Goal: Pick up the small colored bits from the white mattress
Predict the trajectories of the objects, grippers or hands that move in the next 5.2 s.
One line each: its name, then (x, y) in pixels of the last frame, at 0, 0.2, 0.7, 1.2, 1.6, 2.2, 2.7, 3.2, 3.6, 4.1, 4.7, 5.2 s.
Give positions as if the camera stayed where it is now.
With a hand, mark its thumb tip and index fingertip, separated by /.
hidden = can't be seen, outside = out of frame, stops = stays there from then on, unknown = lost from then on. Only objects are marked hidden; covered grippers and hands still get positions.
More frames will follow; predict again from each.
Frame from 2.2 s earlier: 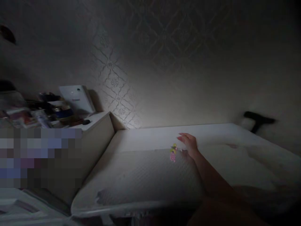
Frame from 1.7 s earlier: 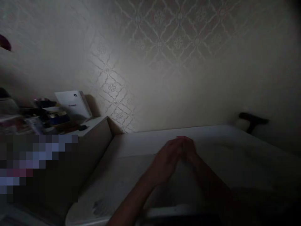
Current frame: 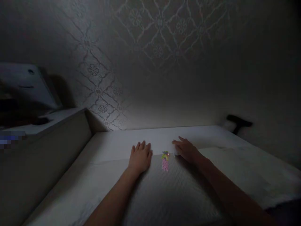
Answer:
right hand: (176, 147)/(171, 144) (182, 145)/(177, 142) (187, 143)/(184, 140) (190, 141)/(187, 136) (172, 153)/(165, 151) (173, 155)/(165, 150) (172, 155)/(165, 150) (184, 143)/(181, 137) (190, 142)/(187, 136) (181, 148)/(175, 145) (168, 158)/(166, 158) (168, 159)/(168, 159)

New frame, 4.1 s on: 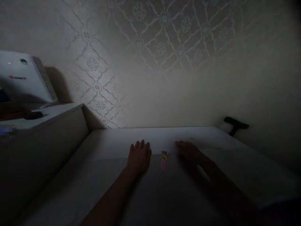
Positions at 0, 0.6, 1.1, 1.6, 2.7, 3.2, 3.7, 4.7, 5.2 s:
small pale pink clip: hidden hidden (168, 157) (168, 157) hidden (184, 152) (182, 156) stops
right hand: (180, 148)/(173, 145) (167, 157)/(165, 158) (167, 159)/(166, 159) (168, 158)/(167, 158) (184, 144)/(184, 145) (183, 148)/(183, 148) (185, 144)/(184, 143) (198, 143)/(196, 143) (204, 141)/(201, 139)

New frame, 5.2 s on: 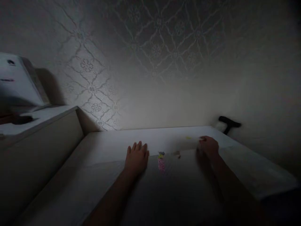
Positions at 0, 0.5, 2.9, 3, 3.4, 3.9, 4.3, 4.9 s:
right hand: (200, 141)/(197, 139) (166, 157)/(160, 156) (193, 144)/(196, 146) (190, 142)/(190, 144) (178, 156)/(180, 157) (184, 141)/(184, 143) (183, 141)/(182, 141) (164, 168)/(163, 162)

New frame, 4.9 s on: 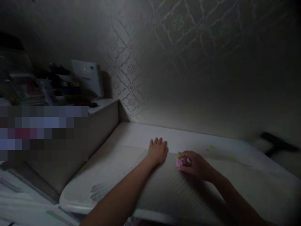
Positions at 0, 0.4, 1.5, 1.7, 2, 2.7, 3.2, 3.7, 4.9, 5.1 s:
pink beaded hair clip: (180, 163) (179, 163) (215, 155) stops
small gray clip: (180, 153) (180, 153) (180, 153) (180, 153) (180, 153) (201, 156) (209, 157) stops
right hand: (180, 167)/(180, 161) (179, 165)/(182, 164) (214, 152)/(218, 158) (213, 148)/(212, 150) (186, 155)/(180, 154) (204, 160)/(200, 162) (210, 159)/(208, 162) (180, 161)/(175, 151) (202, 155)/(197, 157) (207, 156)/(203, 156)

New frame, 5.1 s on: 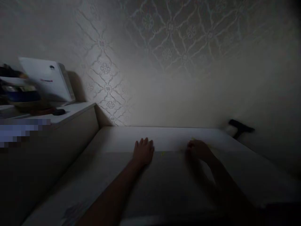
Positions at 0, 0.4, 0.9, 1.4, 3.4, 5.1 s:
right hand: (190, 148)/(187, 148) (194, 147)/(190, 147) (179, 146)/(174, 146) (168, 157)/(162, 156) (198, 144)/(196, 143) (201, 143)/(196, 137)

